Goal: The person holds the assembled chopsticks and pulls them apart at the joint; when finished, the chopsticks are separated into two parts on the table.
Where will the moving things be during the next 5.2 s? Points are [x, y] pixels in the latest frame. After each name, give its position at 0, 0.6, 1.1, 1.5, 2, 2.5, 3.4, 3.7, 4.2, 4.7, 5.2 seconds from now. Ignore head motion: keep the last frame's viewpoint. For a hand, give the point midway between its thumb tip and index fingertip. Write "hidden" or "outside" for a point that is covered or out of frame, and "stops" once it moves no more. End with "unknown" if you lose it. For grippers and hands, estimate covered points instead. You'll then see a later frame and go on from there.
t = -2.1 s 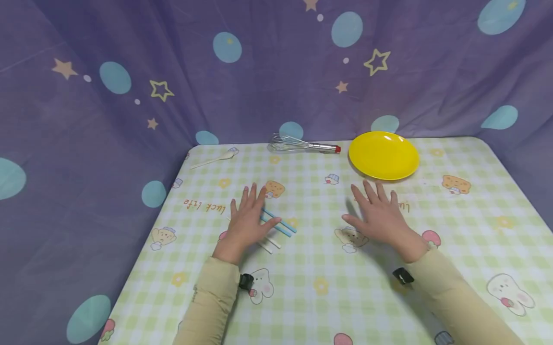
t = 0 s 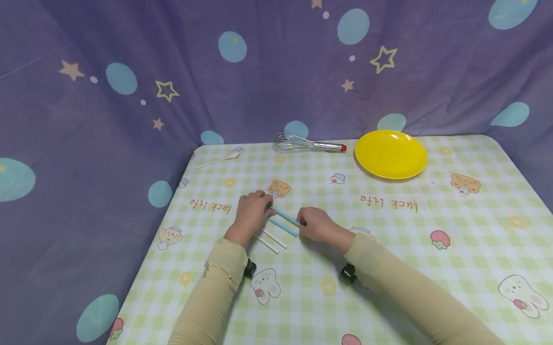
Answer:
blue chopstick tip half: [273, 210] [281, 208] [296, 212] [309, 215] [317, 222] [315, 221] [326, 202] [333, 203] [334, 203] [329, 204] [329, 204]
blue chopstick handle half: [290, 219] [300, 213] [320, 211] [333, 214] [340, 223] [343, 220] [341, 236] stops
left hand: [267, 209] [274, 206] [290, 212] [303, 216] [320, 221] [318, 219] [317, 202] [324, 203] [325, 203] [295, 199] [268, 209]
right hand: [293, 226] [302, 217] [321, 211] [330, 213] [324, 222] [329, 220] [335, 235] [336, 239] [336, 239] [329, 236] [297, 233]

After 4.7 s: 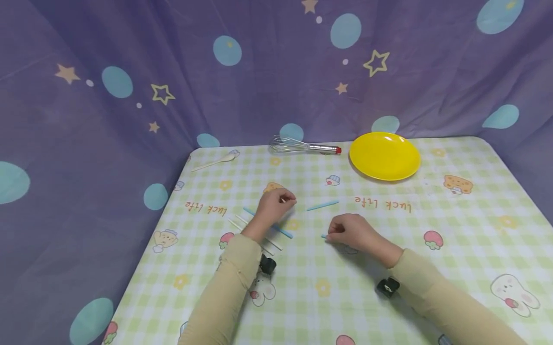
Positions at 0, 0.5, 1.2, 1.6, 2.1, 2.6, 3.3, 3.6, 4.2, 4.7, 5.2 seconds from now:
blue chopstick tip half: [251, 213] [251, 213] [257, 218] [259, 218] [271, 219] [291, 222] [307, 223] [310, 223] [311, 223] [305, 220] [298, 211]
blue chopstick handle half: [282, 231] [282, 231] [280, 231] [281, 230] [293, 220] [315, 220] [330, 222] [333, 222] [336, 222] [341, 219] [347, 215]
left hand: [290, 201] [263, 211] [256, 218] [258, 219] [269, 219] [286, 224] [313, 226] [316, 227] [317, 226] [310, 223] [298, 212]
right hand: [323, 237] [292, 234] [284, 237] [289, 231] [306, 218] [323, 219] [321, 226] [321, 228] [322, 228] [328, 224] [339, 217]

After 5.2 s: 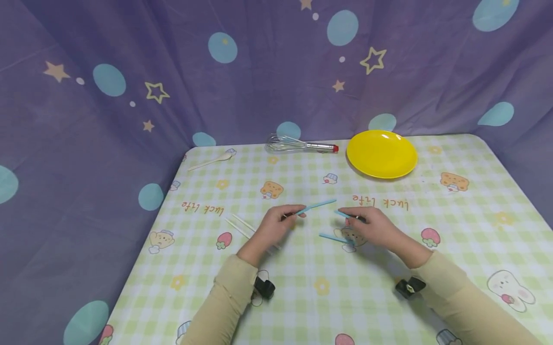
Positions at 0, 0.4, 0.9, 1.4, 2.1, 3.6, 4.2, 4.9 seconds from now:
blue chopstick tip half: [297, 213] [302, 206] [308, 196] [317, 198] [319, 199] stops
blue chopstick handle half: [347, 217] [342, 217] [344, 221] [342, 226] [339, 231] [339, 234] stops
left hand: [296, 212] [293, 208] [298, 196] [304, 197] [304, 200] [306, 203] [294, 199] [256, 212]
right hand: [337, 215] [339, 220] [340, 222] [337, 229] [333, 235] [333, 236] [332, 232] [294, 239]

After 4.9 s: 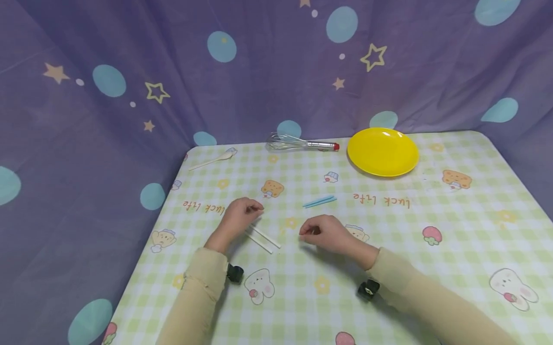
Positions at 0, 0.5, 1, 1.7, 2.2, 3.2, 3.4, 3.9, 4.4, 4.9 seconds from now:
white chopstick tip half: [254, 228] [254, 228] [248, 223] [250, 224] [270, 222] [299, 228] [301, 228] stops
white chopstick handle half: [270, 240] [270, 240] [268, 239] [275, 230] [296, 221] [325, 227] [326, 226] [330, 225] stops
left hand: [256, 211] [241, 219] [243, 223] [245, 223] [266, 222] [304, 228] [307, 228] stops
right hand: [294, 237] [274, 241] [274, 246] [281, 231] [300, 222] [310, 228] [312, 227] stops

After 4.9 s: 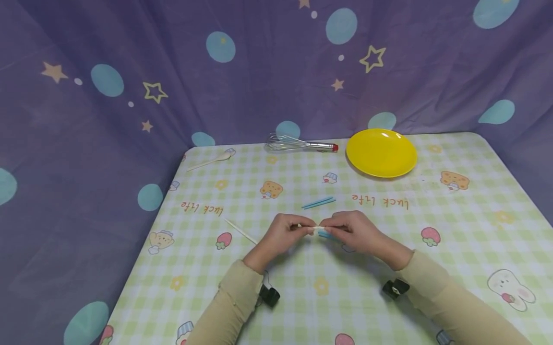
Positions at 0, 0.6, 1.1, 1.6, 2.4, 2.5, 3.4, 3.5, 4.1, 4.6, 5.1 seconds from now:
white chopstick tip half: [306, 227] [308, 226] [298, 223] [293, 210] [294, 199] [294, 198] [313, 197] stops
white chopstick handle half: [331, 227] [334, 226] [339, 218] [344, 211] [342, 209] [342, 209] [336, 227] [336, 228] [334, 231] stops
left hand: [310, 227] [312, 227] [300, 222] [289, 209] [283, 201] [284, 200] [299, 199] stops
right hand: [315, 229] [318, 228] [326, 220] [337, 210] [344, 211] [345, 211] [342, 229] [341, 229] stops

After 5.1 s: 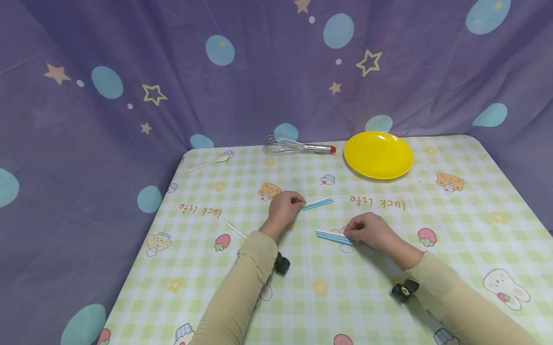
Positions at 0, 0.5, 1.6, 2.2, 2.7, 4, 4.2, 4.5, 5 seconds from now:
white chopstick tip half: [235, 230] [235, 230] [235, 230] [237, 233] [244, 236] [299, 230] [300, 229] [303, 228] [296, 223]
white chopstick handle half: [262, 247] [262, 247] [262, 247] [260, 247] [269, 239] [323, 228] [324, 229] [327, 226] [333, 221]
left hand: [298, 203] [278, 201] [225, 220] [227, 232] [233, 235] [302, 231] [304, 231] [306, 229] [299, 223]
right hand: [339, 234] [331, 227] [273, 249] [266, 256] [275, 243] [308, 231] [310, 231] [312, 228] [319, 223]

